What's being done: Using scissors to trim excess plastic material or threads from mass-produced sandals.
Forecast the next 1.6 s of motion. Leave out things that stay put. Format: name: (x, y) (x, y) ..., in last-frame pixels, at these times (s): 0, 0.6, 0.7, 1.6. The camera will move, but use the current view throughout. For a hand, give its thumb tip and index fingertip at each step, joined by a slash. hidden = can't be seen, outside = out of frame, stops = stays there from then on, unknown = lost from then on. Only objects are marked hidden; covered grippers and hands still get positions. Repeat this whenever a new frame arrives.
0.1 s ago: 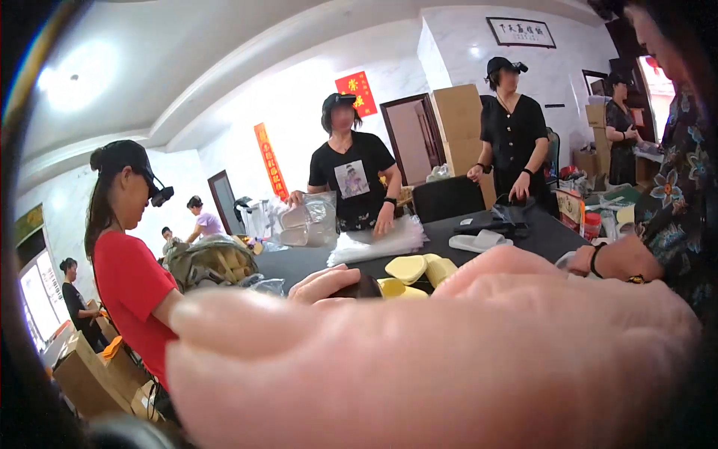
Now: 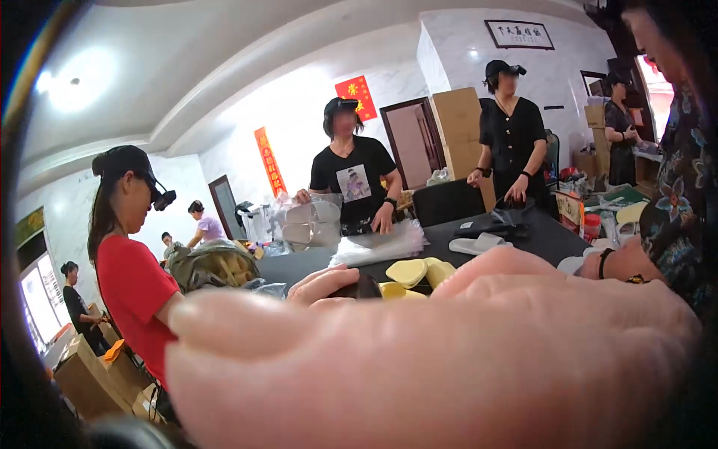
left hand: (364, 333)/(359, 296) (399, 351)/(395, 301) (402, 353)/(398, 302) (412, 396)/(410, 356)

